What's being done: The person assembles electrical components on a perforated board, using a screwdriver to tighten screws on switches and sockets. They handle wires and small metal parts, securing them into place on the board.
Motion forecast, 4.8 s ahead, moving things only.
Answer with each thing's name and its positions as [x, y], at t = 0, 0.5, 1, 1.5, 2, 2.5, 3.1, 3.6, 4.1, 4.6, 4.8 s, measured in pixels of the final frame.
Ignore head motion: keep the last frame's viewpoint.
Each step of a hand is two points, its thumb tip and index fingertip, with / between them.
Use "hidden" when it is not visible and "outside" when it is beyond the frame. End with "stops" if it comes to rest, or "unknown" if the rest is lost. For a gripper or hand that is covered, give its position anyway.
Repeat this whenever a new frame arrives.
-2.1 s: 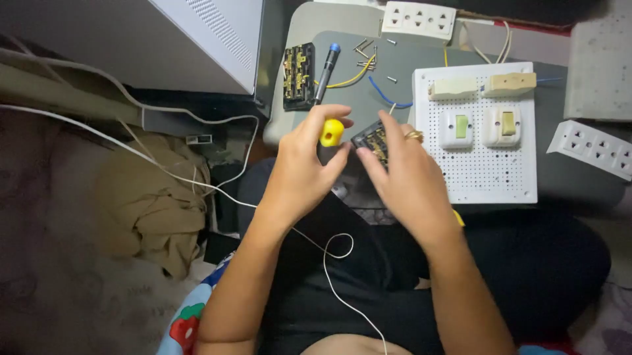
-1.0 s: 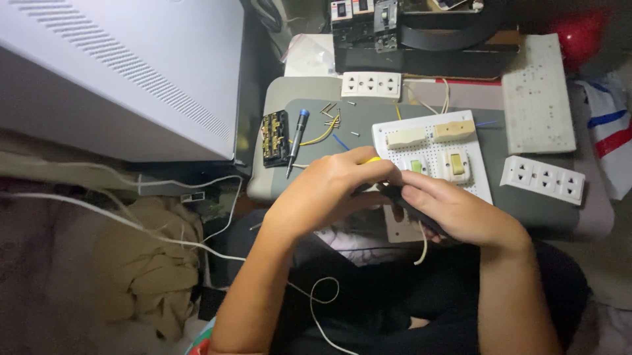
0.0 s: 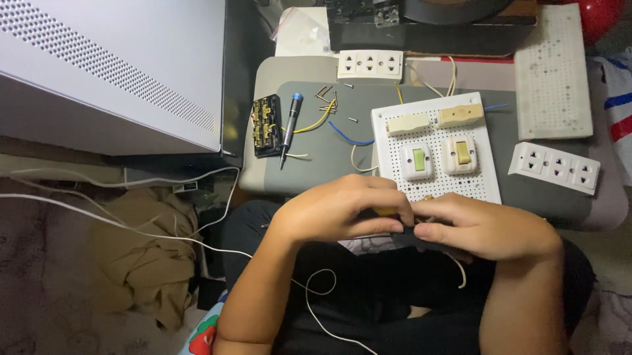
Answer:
yellow and grey screwdriver: [375, 211] [317, 217] [325, 195] [333, 173] [342, 149] [326, 140] [328, 148] [315, 149] [394, 121] [393, 118] [460, 114]
black socket base with yellow and white wires: [427, 235] [422, 208] [413, 202] [450, 184] [467, 169] outside [472, 72] [478, 78] stops
white perforated board with switches: [436, 163] [436, 163] [436, 163] [436, 163] [436, 163] [436, 163] [436, 163] [434, 165] [425, 177] stops
left hand: [401, 230]/[406, 226] [399, 202]/[389, 195] [371, 158]/[367, 148] [343, 98]/[337, 94] [366, 146]/[363, 133] [351, 132]/[351, 123] [354, 141]/[356, 129] [323, 139]/[319, 108] [398, 114]/[401, 76] [420, 115]/[430, 74] [455, 135]/[489, 72]
right hand: [415, 232]/[402, 236] [408, 213]/[394, 188] [401, 208]/[400, 168] [446, 172]/[431, 132] [482, 158]/[445, 120] [607, 114]/outside [480, 89]/[474, 60] [415, 191]/[419, 144] [394, 194]/[395, 154] [406, 159]/[419, 175] [409, 161]/[416, 167]

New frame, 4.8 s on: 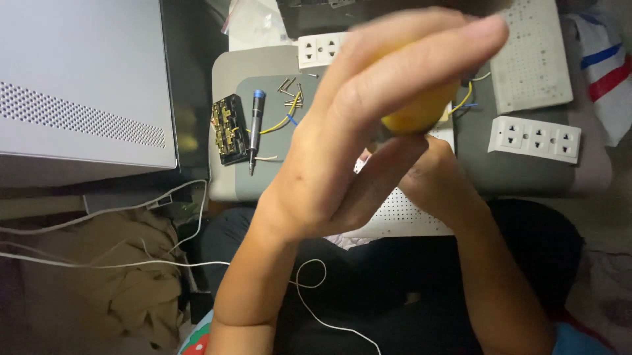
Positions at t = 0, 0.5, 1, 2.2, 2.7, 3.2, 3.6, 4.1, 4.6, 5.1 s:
yellow and grey screwdriver: [407, 118] [403, 127] [363, 101] [357, 105] [418, 112] [414, 118] [455, 120] [454, 103] [525, 106] [493, 98]
left hand: [404, 145]/[435, 63] [447, 147]/[429, 91] [367, 120]/[362, 63] [387, 144]/[304, 68] [405, 159]/[403, 82] [443, 142]/[408, 87] [439, 166]/[439, 107] [436, 147]/[418, 77] [479, 139]/[511, 56] [456, 135]/[460, 62]
right hand: [380, 153]/[388, 159] [381, 156]/[375, 136] [371, 173]/[370, 150] [385, 157]/[382, 144] [401, 158]/[417, 165] [391, 161]/[396, 156] [413, 155]/[415, 143] [412, 157]/[408, 138] [421, 157]/[458, 169] [415, 155]/[412, 136]

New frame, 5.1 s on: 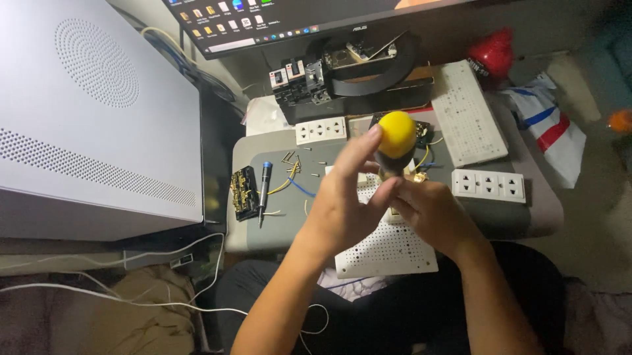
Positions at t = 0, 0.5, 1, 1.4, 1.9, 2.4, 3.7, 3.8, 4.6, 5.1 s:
yellow and grey screwdriver: [394, 156] [256, 158] [264, 148] [253, 152] [254, 154] [255, 157] [251, 178] stops
small blue-capped precision screwdriver: [264, 192] [264, 192] [264, 192] [264, 192] [264, 192] [260, 178] [313, 187] [314, 188] [324, 209] [328, 206]
left hand: [395, 181]/[373, 138] [260, 166]/[242, 126] [272, 168]/[270, 140] [261, 168]/[256, 141] [267, 170]/[258, 161] [272, 181]/[262, 181] [344, 191]/[329, 166] [345, 190]/[331, 166] [352, 206]/[347, 194] [350, 207]/[347, 190]
right hand: [387, 201]/[382, 187] [378, 203]/[376, 193] [379, 191]/[374, 191] [381, 194]/[374, 193] [381, 196]/[375, 194] [383, 195]/[376, 193] [357, 209]/[353, 203] [357, 209]/[353, 203] [367, 231]/[354, 207] [361, 230]/[352, 209]

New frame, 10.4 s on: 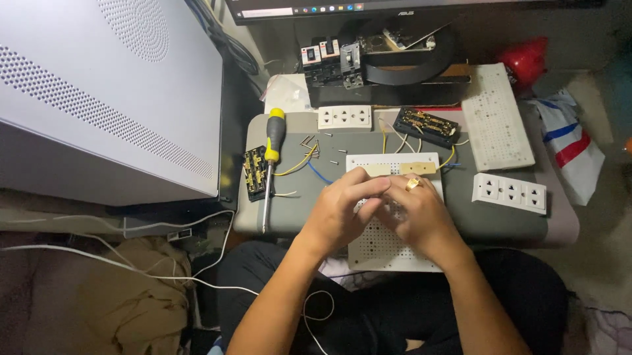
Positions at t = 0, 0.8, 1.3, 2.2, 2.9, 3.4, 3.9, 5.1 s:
small blue-capped precision screwdriver: [383, 195] [377, 193] [370, 188] [374, 192] [379, 195] [384, 198] [387, 198] [371, 188]
right hand: [374, 207]/[374, 194] [380, 207]/[382, 203] [379, 210]/[389, 212] [377, 216]/[386, 215] [385, 209]/[389, 219] [381, 215]/[386, 206] [398, 216]/[389, 198] [373, 217]/[379, 197]

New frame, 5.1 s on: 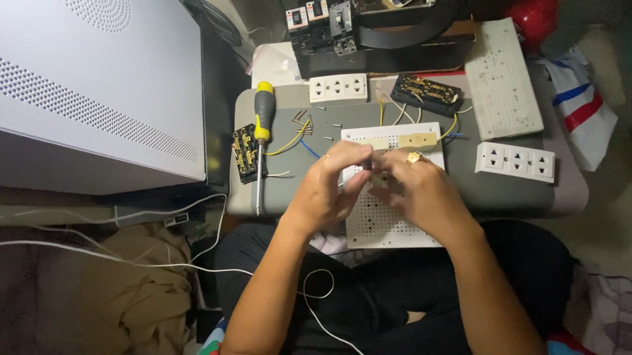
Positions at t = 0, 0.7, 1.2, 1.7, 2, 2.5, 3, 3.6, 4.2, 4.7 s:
small blue-capped precision screwdriver: [366, 165] [353, 171] [281, 149] [283, 146] [288, 146] [360, 164] [384, 166] [398, 170] stops
left hand: [372, 171]/[372, 150] [363, 168]/[357, 166] [293, 146]/[247, 146] [303, 144]/[260, 137] [313, 143]/[282, 135] [378, 171]/[359, 141] [390, 172]/[388, 154] [388, 175]/[406, 151] [390, 174]/[406, 148] [397, 176]/[408, 155]
right hand: [370, 194]/[376, 173] [366, 177]/[368, 177] [358, 157]/[358, 154] [338, 104]/[337, 113] [339, 109]/[342, 105] [378, 198]/[381, 168] [378, 201]/[386, 168] [392, 197]/[391, 176] [397, 199]/[390, 176] [390, 200]/[389, 179]

